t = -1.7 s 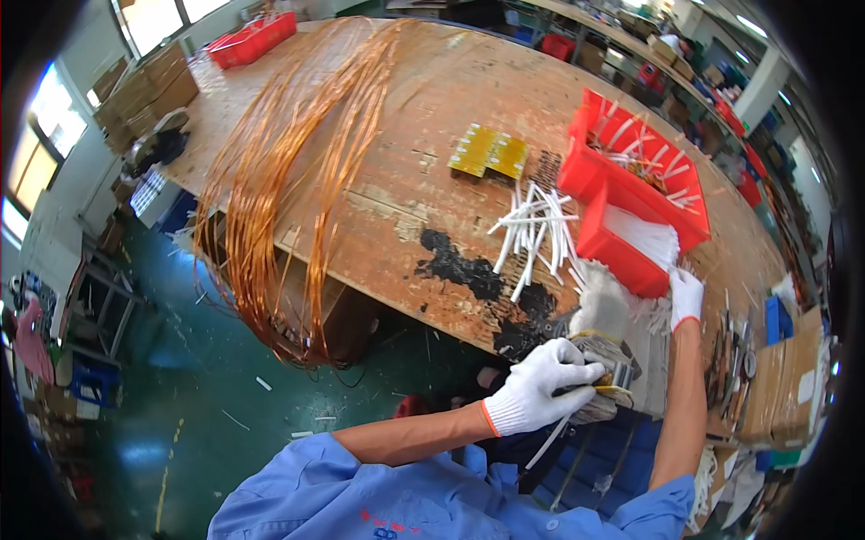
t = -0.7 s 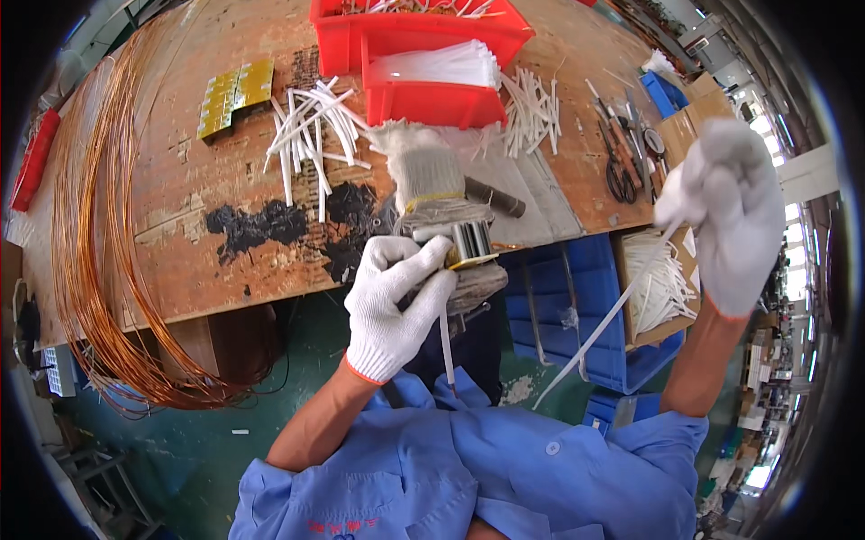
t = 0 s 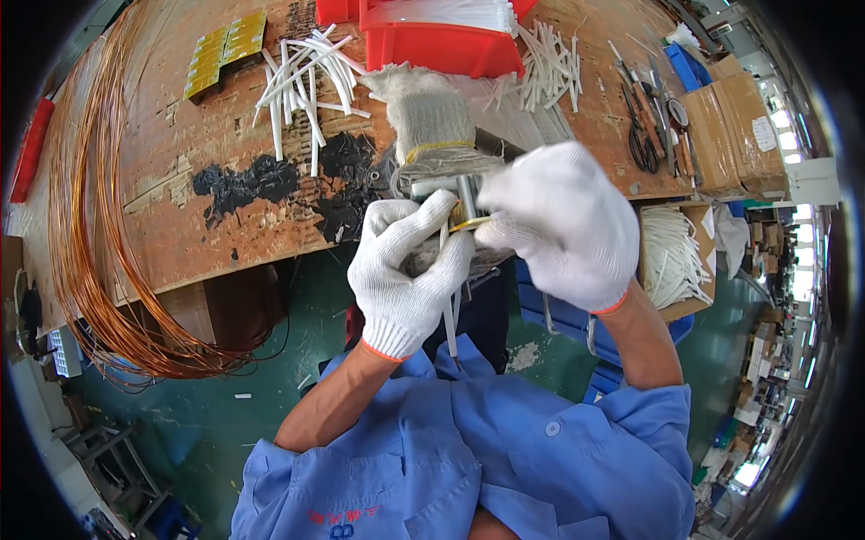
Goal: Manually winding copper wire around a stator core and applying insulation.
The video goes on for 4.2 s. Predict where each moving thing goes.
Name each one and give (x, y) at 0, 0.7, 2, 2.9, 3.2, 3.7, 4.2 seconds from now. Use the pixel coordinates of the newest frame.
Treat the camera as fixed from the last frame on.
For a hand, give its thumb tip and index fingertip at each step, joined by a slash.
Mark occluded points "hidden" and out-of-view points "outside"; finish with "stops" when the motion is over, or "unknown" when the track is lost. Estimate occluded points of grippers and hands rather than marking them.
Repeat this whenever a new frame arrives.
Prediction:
dark stator core with yellow end plate: (466, 202) hidden (479, 195) (499, 202) (491, 196) (495, 198) (487, 192)
copper winding wire: hidden hidden (459, 228) (458, 210) (491, 248) (496, 229) (460, 215)
white zip tie: (456, 286) hidden (498, 224) stops
left hand: (459, 241)/(442, 197) (473, 285)/(445, 224) (443, 238)/(444, 189) (500, 239)/(455, 187) (511, 250)/(473, 187) (508, 244)/(470, 182) (490, 228)/(455, 182)
right hand: (484, 239)/(480, 176) (413, 298)/(426, 264) (502, 205)/(494, 184) (462, 183)/(456, 162) (517, 339)/(516, 323) (534, 300)/(535, 288) (522, 197)/(530, 209)

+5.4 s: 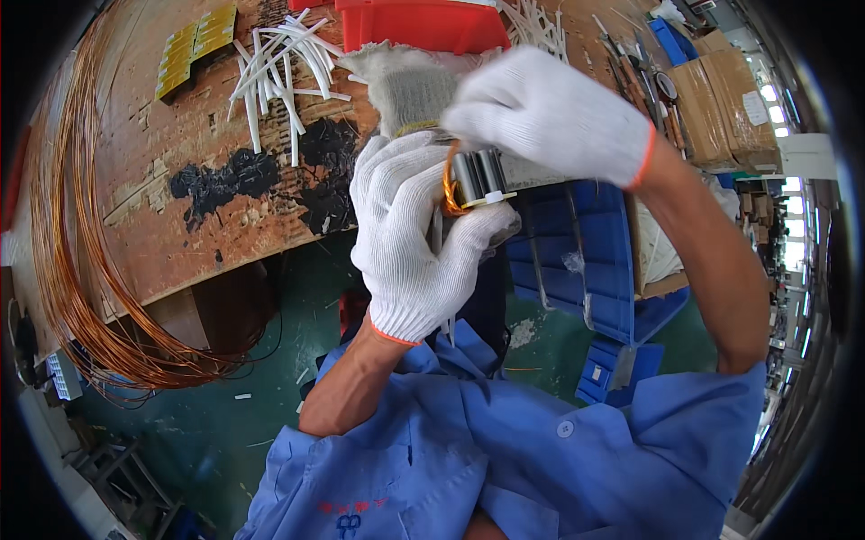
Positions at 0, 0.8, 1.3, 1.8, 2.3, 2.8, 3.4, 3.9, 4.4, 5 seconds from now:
dark stator core with yellow end plate: (478, 177) (473, 189) (459, 173) (463, 182) (470, 177) (478, 171) (476, 172) (481, 172) (465, 165) (465, 162)
copper winding wire: (450, 192) (486, 217) (467, 207) (439, 205) (453, 206) (470, 207) (468, 207) (472, 207) (457, 199) (456, 198)
left hand: (500, 216)/(461, 170) (497, 223)/(459, 170) (488, 207)/(449, 153) (493, 223)/(449, 176) (487, 267)/(450, 191) (506, 233)/(457, 172) (508, 229)/(449, 168) (498, 232)/(444, 168) (483, 213)/(416, 171) (477, 209)/(410, 170)
right hand: (466, 138)/(485, 140) (511, 370)/(493, 314) (445, 341)/(452, 305) (474, 136)/(492, 162) (384, 309)/(389, 263) (487, 343)/(499, 326) (498, 349)/(507, 336) (526, 288)/(534, 269) (494, 169)/(497, 179) (487, 158)/(499, 159)

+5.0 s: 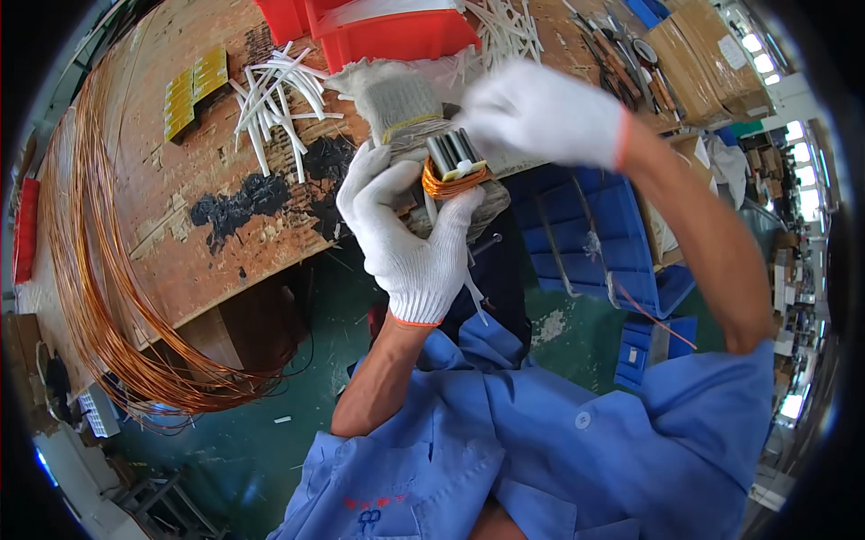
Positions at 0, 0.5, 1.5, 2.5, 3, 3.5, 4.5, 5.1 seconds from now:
copper winding wire: (451, 186) (449, 194) (441, 188) (465, 189) (455, 188) (455, 189) (456, 192) (447, 206)
left hand: (474, 194)/(405, 167) (472, 198)/(416, 171) (463, 190)/(402, 159) (491, 210)/(442, 155) (484, 198)/(424, 148) (497, 214)/(442, 164) (496, 201)/(434, 146) (503, 303)/(529, 293)
right hand: (473, 146)/(485, 146) (393, 144)/(406, 133) (391, 145)/(413, 124) (535, 273)/(536, 258) (473, 134)/(491, 139) (389, 156)/(392, 140) (524, 179)/(525, 170) (567, 301)/(546, 323)

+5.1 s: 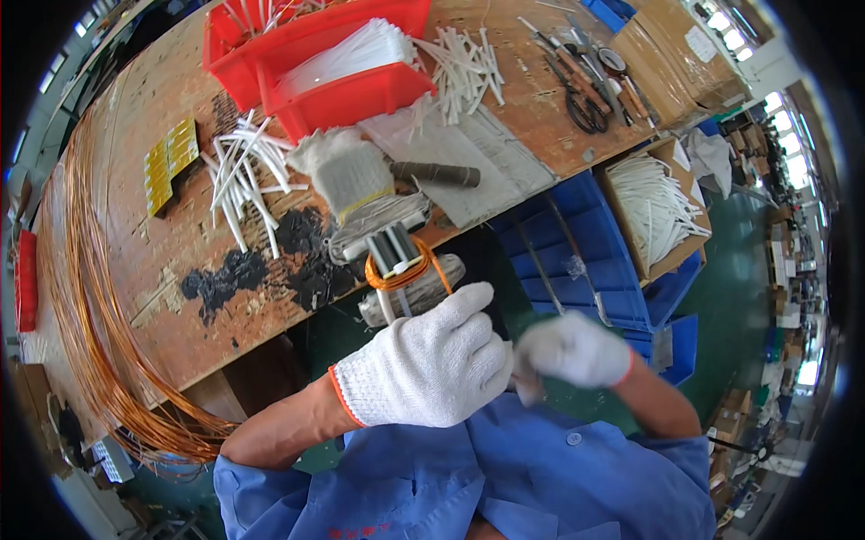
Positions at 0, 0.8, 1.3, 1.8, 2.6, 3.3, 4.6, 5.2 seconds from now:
copper winding wire: (403, 277) (394, 266) (478, 277) (485, 282) (497, 286) (488, 283) (411, 258) (487, 321)
white insulation sleeve: hidden (583, 276) (603, 339) (617, 404) hidden hidden hidden (577, 416)
left hand: (467, 362)/(489, 351) (510, 358)/(533, 343) (572, 357)/(570, 353) (567, 378)/(571, 373) (568, 378)/(575, 371) (565, 382)/(574, 370) (484, 341)/(500, 329) (424, 279)/(455, 263)
right hand: (529, 353)/(514, 372) (546, 187)/(539, 187) (561, 387)/(590, 347) (578, 393)/(596, 366) (575, 406)/(584, 371) (567, 398)/(578, 372) (525, 369)/(544, 356) (516, 364)/(503, 380)

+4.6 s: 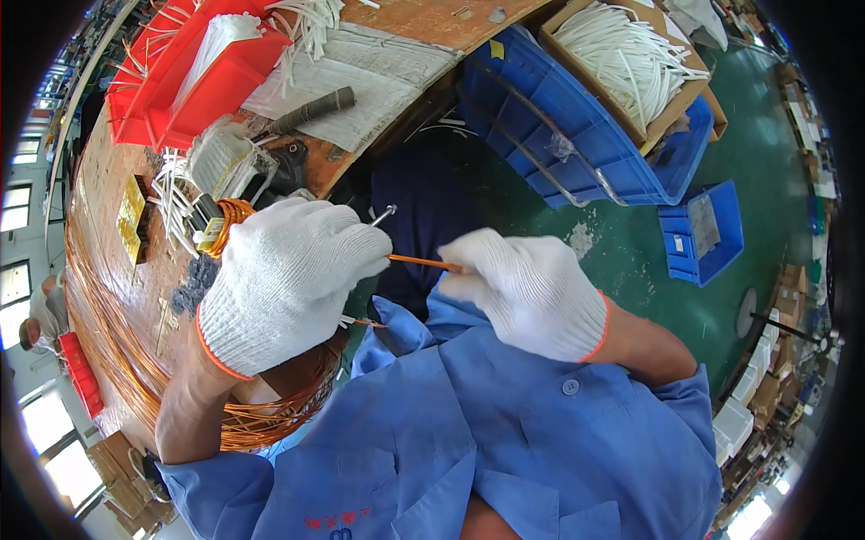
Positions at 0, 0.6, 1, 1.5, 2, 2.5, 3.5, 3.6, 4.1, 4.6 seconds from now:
dark stator core with yellow end plate: (205, 220) hidden hidden hidden hidden hidden (231, 219) (232, 218) (243, 207) (215, 217)
copper winding wire: (232, 219) (355, 246) (324, 223) hidden hidden hidden (249, 231) (250, 230) (247, 228) (237, 238)
white insulation sleeve: hidden (515, 345) (466, 306) (358, 232) (389, 212) (477, 261) (322, 232) (323, 244) (325, 271) (291, 295)
left hand: (363, 268)/(372, 251) (281, 226)/(302, 198) (276, 230)/(300, 194) (278, 226)/(313, 158) (269, 222)/(314, 164) (282, 220)/(305, 186) (283, 248)/(250, 189) (281, 246)/(250, 187) (283, 238)/(250, 180) (272, 296)/(187, 194)
right hand: (443, 289)/(464, 267) (401, 287)/(403, 309) (334, 241)/(360, 277) (373, 245)/(377, 271) (421, 202)/(414, 247) (318, 230)/(331, 240) (260, 204)/(285, 236) (255, 207)/(283, 236) (262, 215)/(278, 253) (245, 230)/(283, 264)

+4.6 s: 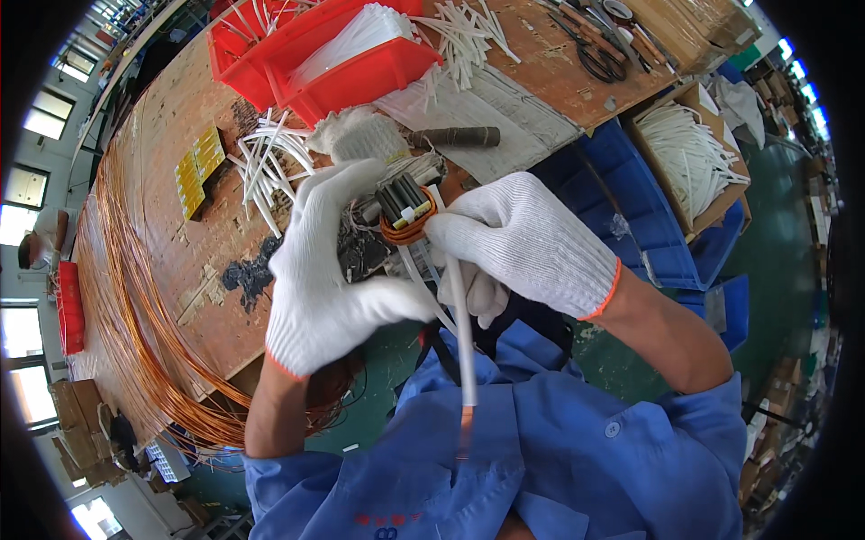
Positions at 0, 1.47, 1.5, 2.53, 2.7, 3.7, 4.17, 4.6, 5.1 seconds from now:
copper winding wire: (409, 231) (422, 225) (422, 224) (413, 225) (410, 225) (389, 219) (394, 223) (405, 221) (422, 214)
white zip tie: (409, 215) (436, 272) (431, 266) (426, 231) (423, 223) hidden hidden (458, 293) (458, 293)
white insulation sleeve: (458, 304) (421, 236) (418, 237) (410, 238) (403, 241) (382, 239) (388, 239) (399, 237) (434, 199)
white insulation sleeve: (419, 281) (496, 208) (493, 209) (508, 202) (520, 196) hidden hidden (503, 194) (506, 193)
left hand: (439, 300)/(369, 161) (409, 253)/(400, 157) (411, 253)/(401, 157) (412, 253)/(403, 155) (411, 257)/(401, 156) (408, 246)/(385, 157) (410, 246)/(388, 158) (415, 250)/(387, 161) (445, 229)/(427, 157)
right hand: (430, 226)/(451, 271) (446, 311)/(430, 296) (440, 315)/(428, 295) (424, 268)/(426, 280) (413, 257)/(418, 260) (424, 199)/(417, 206) (430, 163)/(424, 187) (515, 312)/(512, 306) (506, 271)/(521, 260)

